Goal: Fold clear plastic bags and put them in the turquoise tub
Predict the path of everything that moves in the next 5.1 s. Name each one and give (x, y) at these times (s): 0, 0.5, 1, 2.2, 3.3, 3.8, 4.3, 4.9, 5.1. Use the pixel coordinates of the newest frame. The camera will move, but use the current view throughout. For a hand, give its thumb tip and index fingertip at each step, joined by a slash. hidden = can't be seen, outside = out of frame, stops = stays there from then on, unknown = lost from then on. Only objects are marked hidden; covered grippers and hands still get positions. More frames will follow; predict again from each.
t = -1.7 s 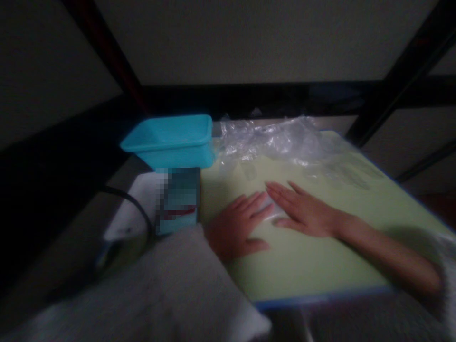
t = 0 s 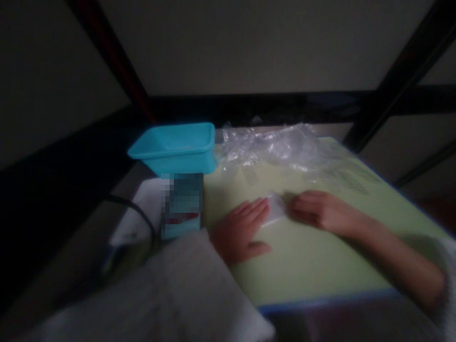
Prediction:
small folded clear plastic bag: (274, 209) (274, 208) (275, 206) (271, 204) (267, 182) (266, 184) (265, 190) (295, 174) (325, 163)
turquoise plastic tub: (177, 148) (177, 148) (177, 148) (177, 148) (177, 148) (177, 148) (185, 144) (196, 138) (222, 145)
left hand: (271, 251)/(272, 210) (270, 250)/(271, 210) (270, 246)/(275, 209) (262, 202)/(262, 209) (250, 194)/(247, 201) (212, 170)/(214, 165) unknown
right hand: (293, 216)/(294, 218) (292, 218)/(293, 217) (292, 216)/(290, 217) (287, 202)/(280, 185) (273, 181)/(273, 173) (271, 188)/(271, 175) (269, 192)/(268, 180) (298, 168)/(294, 162) (324, 150)/(321, 148)

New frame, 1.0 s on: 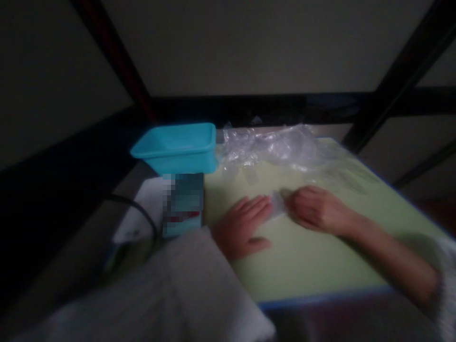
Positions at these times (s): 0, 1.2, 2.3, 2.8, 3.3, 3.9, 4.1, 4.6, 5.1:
small folded clear plastic bag: (275, 206) (271, 203) (267, 182) (266, 184) (265, 190) (294, 175) (323, 164) (314, 167) (271, 172)
turquoise plastic tub: (178, 148) (178, 148) (178, 148) (178, 148) (186, 144) (197, 139) (223, 146) (269, 176) (271, 179)
left hand: (269, 245)/(274, 209) (261, 202)/(262, 209) (250, 194)/(247, 200) (213, 170)/(214, 165) unknown
right hand: (292, 216)/(290, 216) (286, 202)/(279, 185) (273, 181)/(272, 174) (271, 188)/(271, 175) (269, 192)/(268, 180) (297, 168)/(294, 162) (322, 151)/(319, 149) (326, 158)/(322, 141) (277, 162)/(269, 143)

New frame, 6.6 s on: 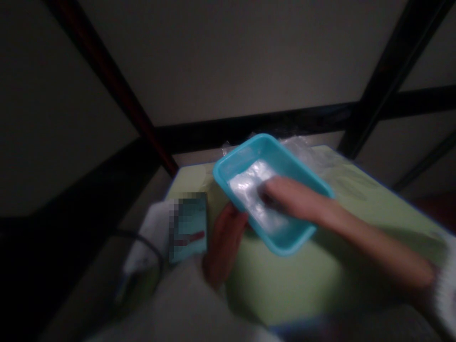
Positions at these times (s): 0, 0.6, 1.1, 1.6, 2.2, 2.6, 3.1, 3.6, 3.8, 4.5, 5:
small folded clear plastic bag: (260, 195) (260, 194) (260, 196) (258, 195) (240, 178) (196, 164) (188, 167) stops
turquoise plastic tub: (273, 194) (273, 194) (271, 193) (269, 193) (237, 171) (185, 161) (178, 168) (179, 172) stops
clear plastic bag: hidden hidden hidden hidden hidden hidden hidden hidden hidden (276, 167) (274, 178)
right hand: (267, 200)/(265, 204) (268, 201)/(266, 205) (276, 223)/(261, 205) (277, 198)/(262, 197) (280, 168)/(269, 160) (303, 176)/(297, 176) (292, 191)/(287, 189) (286, 190)/(283, 185) (281, 188)/(280, 179) (266, 167)/(267, 154) (299, 177)/(291, 172)

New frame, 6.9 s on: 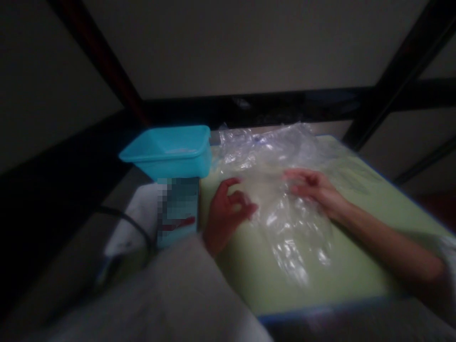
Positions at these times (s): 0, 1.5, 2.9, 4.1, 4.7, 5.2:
clear plastic bag: (286, 219) (291, 235) (288, 239) (284, 232) stops
left hand: (258, 206)/(242, 185) (248, 202)/(247, 192) (268, 223)/(261, 197) outside/(331, 285) outside/(347, 317) outside/(345, 318)
right hand: (290, 191)/(285, 175) (289, 201)/(278, 190) (275, 221)/(268, 188) (279, 209)/(275, 180) (280, 207)/(275, 178) (264, 257)/(252, 212)

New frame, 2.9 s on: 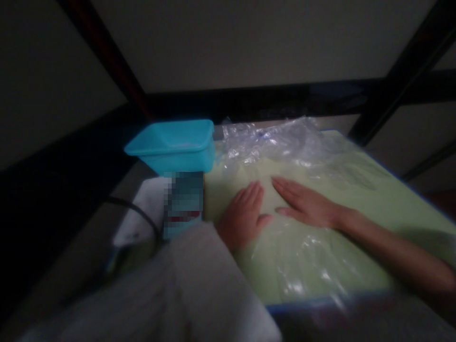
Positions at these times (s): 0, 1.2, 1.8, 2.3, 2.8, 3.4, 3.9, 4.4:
clear plastic bag: (291, 233) (287, 226) (287, 225) (289, 224) (284, 220) (286, 220) (283, 218) (284, 222)
left hand: (271, 218)/(264, 192) outside/(335, 277) outside/(350, 309) outside/(347, 309) (331, 331)/(342, 304) (329, 329)/(347, 308) unknown
right hand: (279, 215)/(271, 183) (283, 203)/(279, 175) (283, 201)/(278, 172) (267, 250)/(255, 206) (260, 197)/(249, 178) (282, 256)/(255, 220) (262, 204)/(245, 187) (263, 203)/(246, 185)

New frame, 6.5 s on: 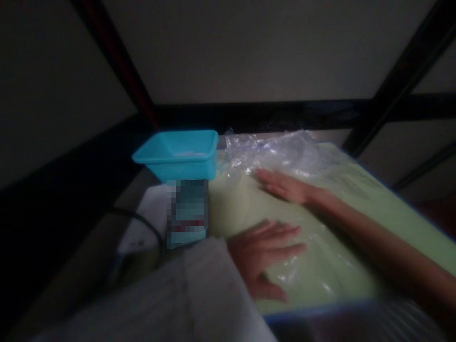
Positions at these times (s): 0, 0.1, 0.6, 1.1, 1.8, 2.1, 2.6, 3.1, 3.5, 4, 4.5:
clear plastic bag: (291, 231) (291, 232) (293, 231) (284, 233) (275, 226) (273, 225) (276, 221) (277, 222) (278, 222) (282, 224) (287, 228)
left hand: (295, 302)/(306, 248) (291, 264)/(295, 224) (266, 220)/(263, 195) (257, 212)/(255, 194) outside/(348, 264) (349, 332)/(357, 277) (333, 314)/(349, 285) (345, 312)/(354, 281) (343, 327)/(356, 279) outside/(374, 302) (271, 252)/(279, 246)
right hand: (266, 189)/(255, 174) (277, 192)/(264, 174) (300, 193)/(284, 188) (297, 199)/(281, 193) (296, 200)/(279, 192) (295, 199)/(280, 192) (311, 272)/(276, 245) (279, 208)/(264, 188) (276, 191)/(265, 178) (287, 198)/(274, 187) (309, 212)/(314, 220)

